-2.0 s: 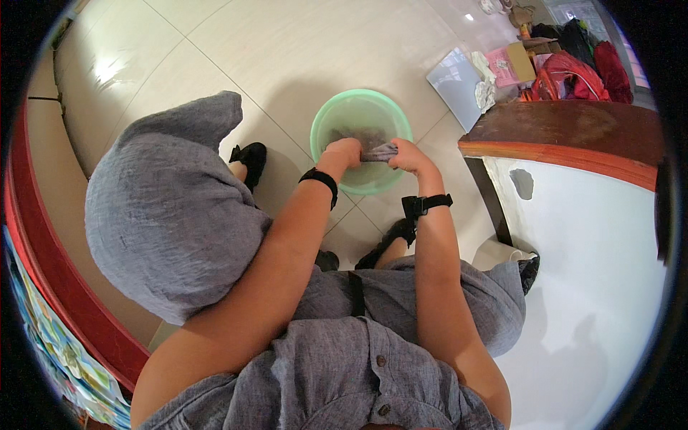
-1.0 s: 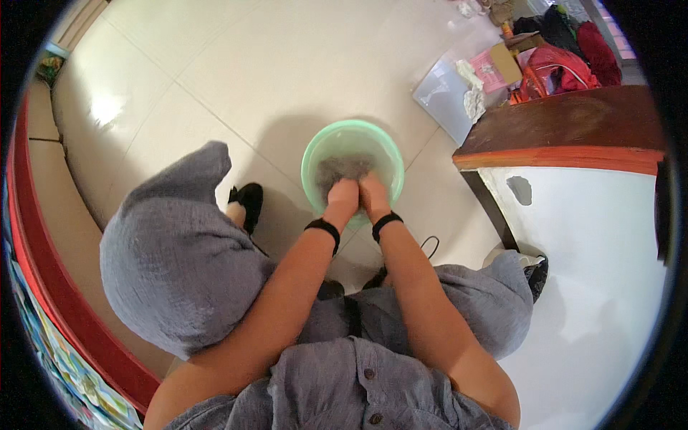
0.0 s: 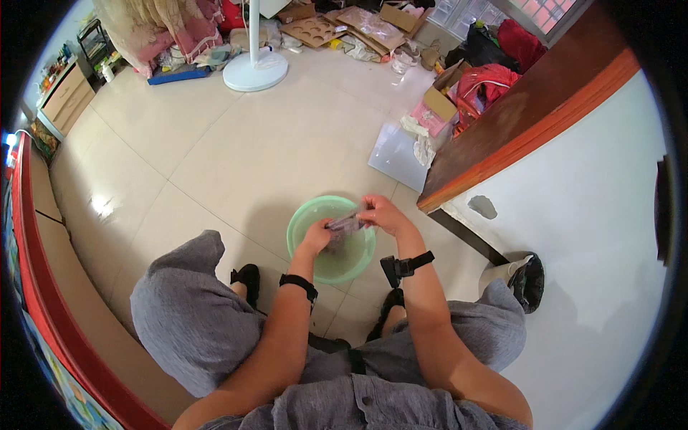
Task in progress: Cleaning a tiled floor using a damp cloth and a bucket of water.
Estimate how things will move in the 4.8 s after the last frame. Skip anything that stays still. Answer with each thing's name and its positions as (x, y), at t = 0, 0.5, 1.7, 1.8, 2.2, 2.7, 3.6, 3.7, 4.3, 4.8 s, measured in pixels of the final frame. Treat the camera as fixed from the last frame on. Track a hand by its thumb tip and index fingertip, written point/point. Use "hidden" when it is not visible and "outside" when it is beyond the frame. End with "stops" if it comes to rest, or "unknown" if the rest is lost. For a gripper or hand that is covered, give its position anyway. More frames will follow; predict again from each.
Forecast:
small gray-purple cloth: (342, 230) (337, 230) (336, 249) (335, 252) (336, 250) (330, 251) (338, 248) (338, 249) (325, 258) (333, 251)
left hand: (330, 228)/(335, 219) (332, 213)/(335, 207) (331, 229)/(334, 227) (329, 230)/(332, 229) (320, 224)/(323, 238) (319, 248)/(318, 252) (334, 237)/(331, 232) (332, 237)/(330, 232) (316, 255)/(316, 254) (321, 255)/(321, 254)
right hand: (357, 213)/(359, 210) (332, 227)/(333, 219) (340, 232)/(342, 223) (337, 236)/(339, 226) (348, 228)/(345, 219) (332, 251)/(329, 247) (353, 240)/(356, 235) (353, 241)/(356, 235) (330, 258)/(330, 255) (338, 241)/(342, 240)

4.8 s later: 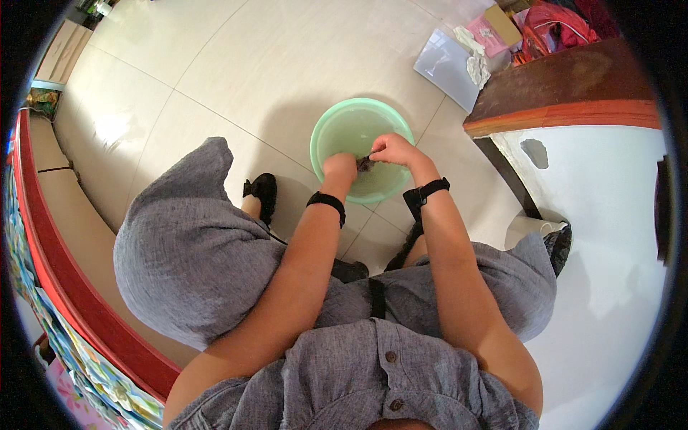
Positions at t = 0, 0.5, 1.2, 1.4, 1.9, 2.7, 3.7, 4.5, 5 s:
small gray-purple cloth: (364, 163) (369, 157) (344, 154) (338, 156) (364, 174) (364, 143) (365, 147) (367, 161) (365, 167)
left hand: (350, 166)/(349, 164) (365, 161)/(362, 154) (360, 171)/(360, 167) (358, 174)/(357, 171) (371, 165)/(372, 165) (362, 117)/(362, 118) (353, 122)/(353, 122) (346, 162)/(345, 163) (365, 144)/(362, 146)
right hand: (372, 153)/(376, 152) (374, 150)/(380, 153) (373, 122)/(379, 127) (371, 133)/(371, 126) (374, 133)/(373, 131) (389, 136)/(386, 135) (377, 152)/(384, 149) (364, 176)/(367, 173) (369, 149)/(370, 150)

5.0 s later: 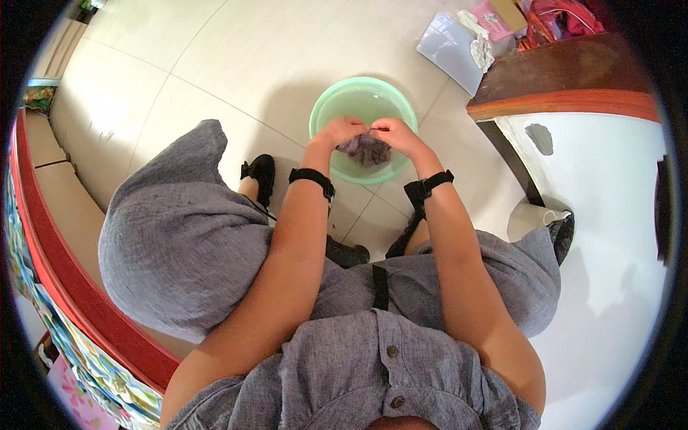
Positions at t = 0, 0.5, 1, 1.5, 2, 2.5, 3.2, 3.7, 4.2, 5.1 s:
small gray-purple cloth: (365, 148) (354, 140) (361, 134) (350, 136) (356, 148) (359, 131) (360, 124) (357, 116) (364, 118) (360, 128)
left hand: (365, 125)/(363, 127) (364, 117)/(359, 116) (347, 103)/(339, 103) (344, 128)/(338, 128) (345, 140)/(344, 139) (358, 116)/(354, 112) (345, 104)/(347, 99) (348, 102)/(346, 103) (350, 99)/(348, 100) (346, 141)/(345, 140)
right hand: (370, 130)/(371, 131) (366, 152)/(367, 147) (389, 141)/(397, 140) (344, 153)/(347, 150) (360, 147)/(359, 146) (368, 117)/(364, 114) (382, 127)/(384, 124) (371, 98)/(374, 108) (374, 104)/(378, 108) (359, 143)/(361, 141)

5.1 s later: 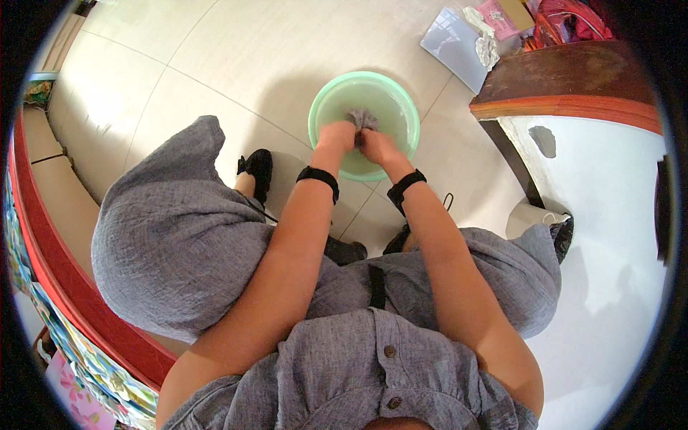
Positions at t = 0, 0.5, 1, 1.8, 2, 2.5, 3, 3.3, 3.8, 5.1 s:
small gray-purple cloth: (360, 125) (355, 147) (372, 112) (376, 110) (370, 113) (356, 116) (352, 113) (353, 116) (348, 111) (364, 106)
left hand: (345, 138)/(344, 136) (342, 132)/(343, 132) (375, 104)/(376, 90) (375, 118)/(365, 111) (372, 120)/(365, 109) (361, 117)/(360, 109) (362, 109)/(357, 106) (365, 108)/(357, 107) (358, 109)/(356, 105) (374, 96)/(374, 95)
right hand: (359, 139)/(361, 137) (360, 146)/(365, 142) (379, 101)/(395, 104) (384, 98)/(383, 90) (394, 83)/(393, 82) (372, 137)/(372, 137) (382, 111)/(380, 115) (371, 117)/(364, 120) (397, 81)/(395, 89) (370, 114)/(372, 102)

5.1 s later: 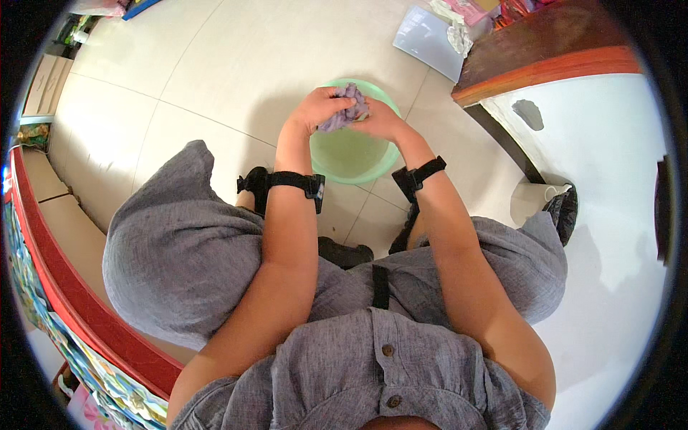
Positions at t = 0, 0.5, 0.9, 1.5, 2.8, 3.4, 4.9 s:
small gray-purple cloth: (346, 110) (334, 138) (311, 148) (306, 109) (320, 132) hidden hidden
small gray-purple cloth: hidden hidden hidden hidden (384, 97) (395, 76) hidden
left hand: (353, 98)/(354, 98) (327, 124)/(328, 112) (326, 132)/(327, 128) (311, 98)/(318, 94) (335, 108)/(337, 111) (326, 130)/(326, 132) (313, 102)/(316, 103)
right hand: (354, 117)/(354, 104) (341, 143)/(348, 142) (345, 149)/(350, 153) (338, 88)/(341, 81) (379, 86)/(372, 77) (388, 70)/(385, 59) (384, 117)/(385, 119)

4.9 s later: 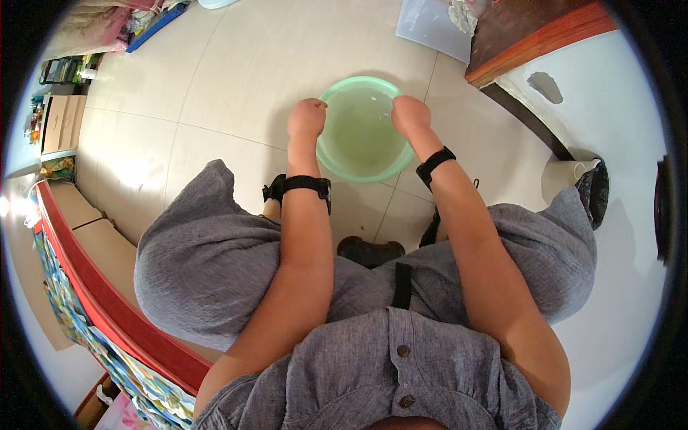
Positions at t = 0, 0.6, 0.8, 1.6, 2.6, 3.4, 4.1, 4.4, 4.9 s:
small gray-purple cloth: hidden (334, 144) (347, 116) (358, 120) (325, 108) (320, 84) (323, 83) (326, 81) (331, 83)
small gray-purple cloth: hidden (389, 138) (394, 110) (365, 107) hidden hidden hidden hidden hidden
left hand: (321, 105)/(325, 106) (345, 144)/(340, 132) (349, 131)/(349, 114) (366, 116)/(363, 112) (324, 114)/(308, 104) (323, 88)/(305, 87) (325, 90)/(309, 85) (327, 88)/(311, 84) (334, 89)/(318, 85)
right hand: (397, 110)/(398, 111) (383, 138)/(381, 125) (378, 120)/(367, 100) (354, 97)/(353, 100) (401, 72)/(400, 73) (344, 147)/(338, 142) (362, 128)/(355, 115) (374, 117)/(363, 106) (416, 111)/(426, 102)

